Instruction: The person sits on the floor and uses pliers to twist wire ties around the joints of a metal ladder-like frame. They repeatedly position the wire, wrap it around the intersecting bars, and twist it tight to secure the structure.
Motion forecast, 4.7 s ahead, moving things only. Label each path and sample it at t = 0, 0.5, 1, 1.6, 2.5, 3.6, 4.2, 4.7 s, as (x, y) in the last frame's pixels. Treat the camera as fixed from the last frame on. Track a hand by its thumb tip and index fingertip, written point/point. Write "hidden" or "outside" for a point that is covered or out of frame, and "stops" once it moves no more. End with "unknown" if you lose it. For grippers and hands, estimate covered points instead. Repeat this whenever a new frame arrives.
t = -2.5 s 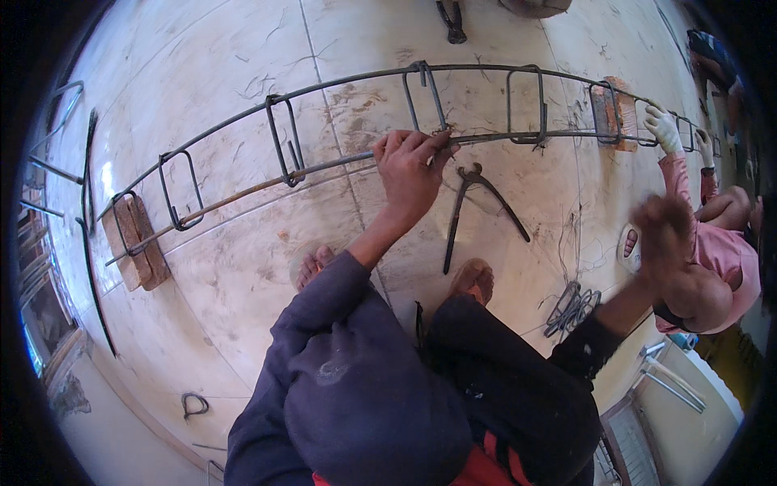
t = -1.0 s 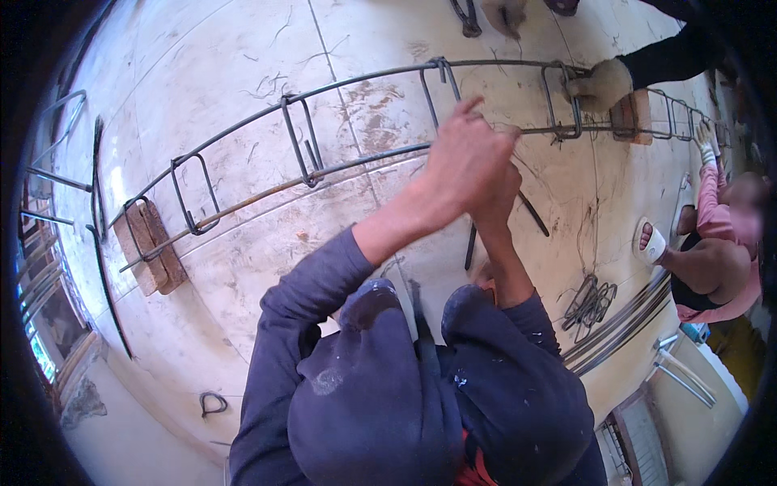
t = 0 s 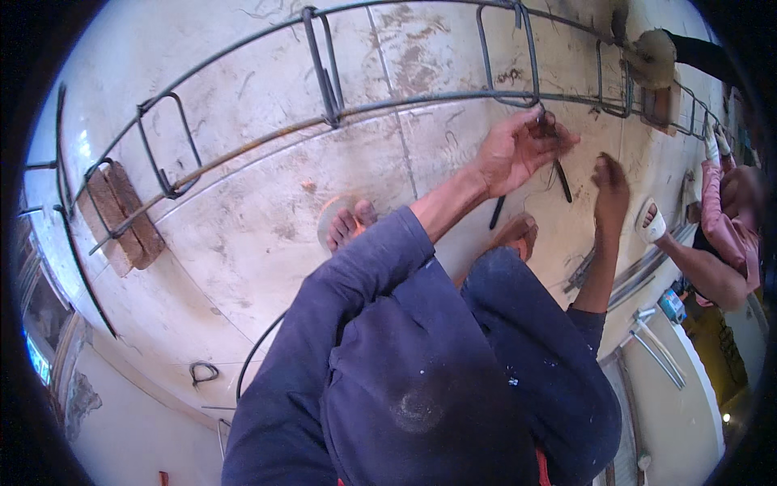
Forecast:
black pincer pliers with red marks: (546, 164) (516, 178) (578, 182) (552, 152) (576, 178) (569, 147) (544, 153) (553, 160)
thin tie wire: (541, 117) (534, 114) (527, 112) (514, 116) (531, 128) (535, 148) (518, 150) hidden
left hand: (535, 106)/(557, 121) (540, 117)/(536, 130) (536, 114)/(524, 125) (509, 120)/(509, 125) (525, 145)/(520, 133) (506, 126)/(500, 107) (501, 136)/(514, 104) outside
right hand: (599, 162)/(603, 156) (504, 159)/(525, 147) (559, 162)/(572, 160) (528, 173)/(536, 145) (588, 206)/(577, 164) (582, 207)/(572, 174) (535, 197)/(535, 173) (522, 180)/(526, 154)

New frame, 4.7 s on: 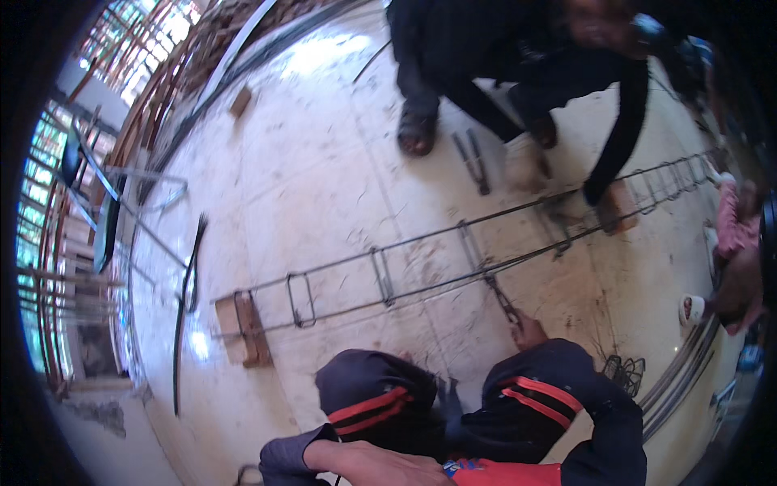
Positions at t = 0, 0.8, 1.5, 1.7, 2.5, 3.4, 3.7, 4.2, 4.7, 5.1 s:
black pincer pliers with red marks: (504, 301) (502, 291) (502, 313) (506, 314) (516, 314) (510, 320) (514, 317) (510, 319) (512, 314) (518, 321)
thin tie wire: hidden hidden (474, 309) (482, 318) (477, 357) (469, 382) hidden hidden hidden (498, 351)
left hand: outside (369, 469)/(398, 450) (468, 268)/(484, 273) (491, 268)/(503, 283) (510, 272)/(513, 273) (504, 270)/(489, 292) (505, 270)/(492, 288) (505, 270)/(495, 288) (511, 273)/(509, 283) (500, 264)/(492, 286)
right hand: (510, 326)/(509, 307) (507, 319)/(504, 304) (500, 325)/(492, 320) (504, 322)/(500, 332) (516, 328)/(524, 306) (512, 325)/(516, 329) (511, 336)/(526, 321) (524, 314)/(502, 340) (513, 329)/(522, 326) (523, 320)/(524, 331)

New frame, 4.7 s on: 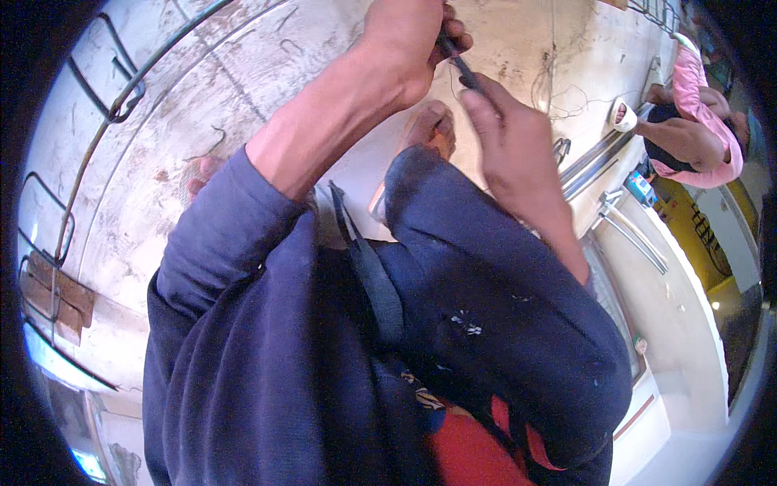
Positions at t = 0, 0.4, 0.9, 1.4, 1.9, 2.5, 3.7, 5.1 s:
black pincer pliers with red marks: (454, 56) (467, 74) (470, 62) (466, 69) (442, 76) (447, 67) (431, 36) (411, 65)
thin tie wire: hidden (419, 129) (469, 65) (448, 78) (427, 91) (474, 69) hidden (416, 105)
left hand: outside outside outside outside outside outside/(433, 2) outside/(447, 3) outside/(405, 15)
right hand: (462, 93)/(465, 82) (486, 78)/(464, 90) (497, 82)/(453, 119) (475, 110)/(497, 79) (477, 91)/(435, 144) (475, 91)/(424, 124) (467, 109)/(477, 84) (427, 126)/(429, 98)

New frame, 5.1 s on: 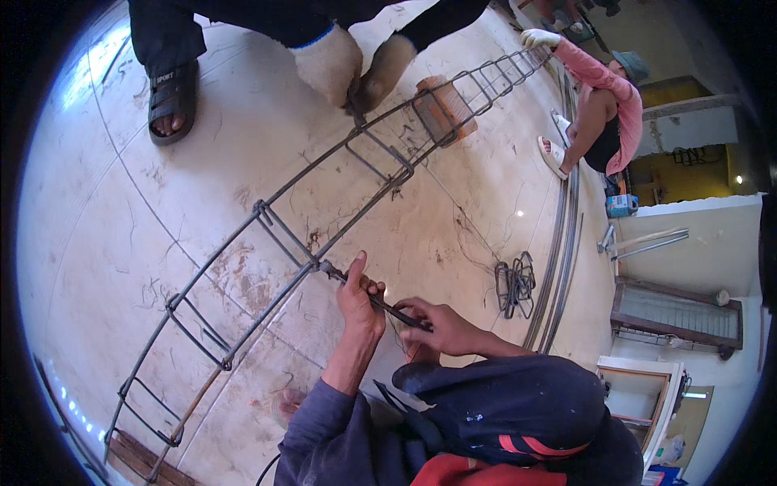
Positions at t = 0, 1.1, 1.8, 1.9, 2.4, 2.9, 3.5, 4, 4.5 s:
black pincer pliers with red marks: (376, 301) (373, 308) (417, 301) (408, 301) (374, 285) (399, 249) (448, 201) stops
thin tie wire: (391, 322) hidden hidden hidden (346, 297) (354, 254) (394, 241) (395, 178) (421, 212)
left hand: (359, 254)/(357, 273) (341, 269)/(351, 281) (433, 300)/(435, 299) (422, 301)/(429, 301) (350, 290)/(365, 298) (351, 226)/(358, 266) (421, 258)/(409, 269) (447, 188)/(428, 201) (428, 204)/(405, 201)
right hand: (402, 331)/(398, 311) (395, 320)/(385, 322) (448, 334)/(435, 311) (444, 325)/(428, 304) (421, 299)/(396, 287) (416, 273)/(406, 265) (443, 253)/(435, 236) (433, 234)/(407, 225) (429, 231)/(418, 229)

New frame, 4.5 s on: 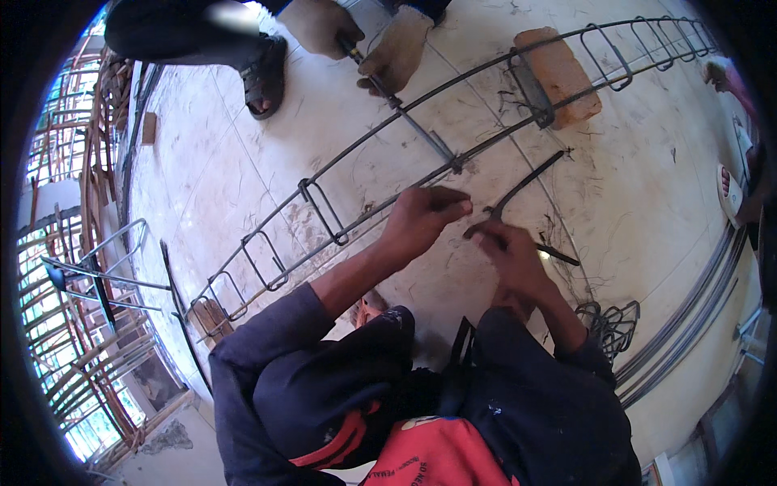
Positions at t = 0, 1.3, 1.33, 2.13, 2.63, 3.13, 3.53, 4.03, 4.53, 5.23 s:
thin tie wire: (474, 213) (470, 175) (473, 173) (466, 190) (465, 188) (466, 185) (470, 189) (468, 150) (467, 151) (448, 139)
left hand: (470, 209)/(460, 194) (459, 174)/(451, 183) (461, 174)/(451, 184) (461, 170)/(435, 178) (462, 174)/(436, 181) (460, 168)/(443, 193) (458, 168)/(451, 172) (457, 168)/(451, 168) (457, 171)/(444, 167) (462, 166)/(444, 166)
right hand: (477, 238)/(472, 229) (482, 176)/(480, 163) (489, 178)/(488, 165) (485, 212)/(483, 199) (475, 210)/(474, 195) (475, 213)/(475, 193) (488, 210)/(484, 196) (474, 133)/(478, 124) (478, 138)/(481, 128) (462, 138)/(454, 124)

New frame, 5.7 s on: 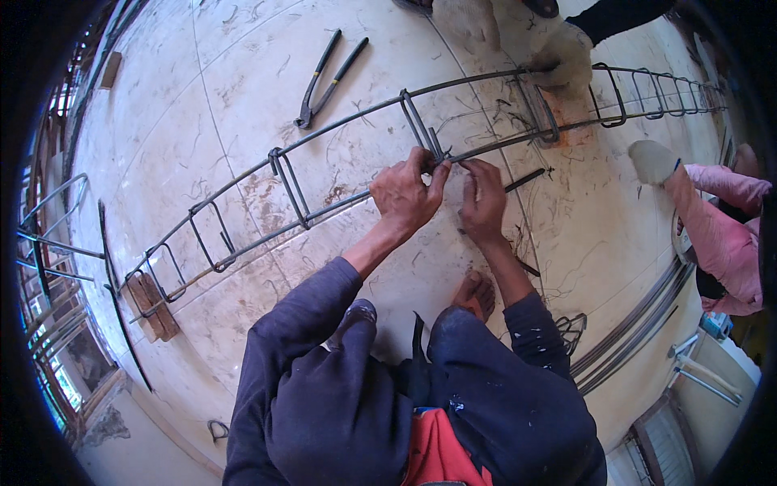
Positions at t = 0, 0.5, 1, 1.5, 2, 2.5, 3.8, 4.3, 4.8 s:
thin tie wire: (448, 158) (437, 154) (436, 155) (443, 173) (448, 178) (444, 164) (465, 187) (463, 183) (451, 170)
left hand: (448, 166)/(425, 161) (442, 163)/(422, 160) (438, 163)/(420, 163) (438, 173)/(430, 163) (448, 182)/(444, 170) (440, 181)/(436, 172) (454, 196)/(457, 184) (421, 220)/(423, 214) (407, 234)/(407, 228)
right hand: (467, 180)/(465, 151) (444, 168)/(443, 152) (450, 184)/(439, 165) (449, 188)/(449, 182) (446, 212)/(446, 202) (466, 182)/(457, 160) (445, 177)/(440, 184) (466, 196)/(449, 205) (470, 159)/(511, 111)

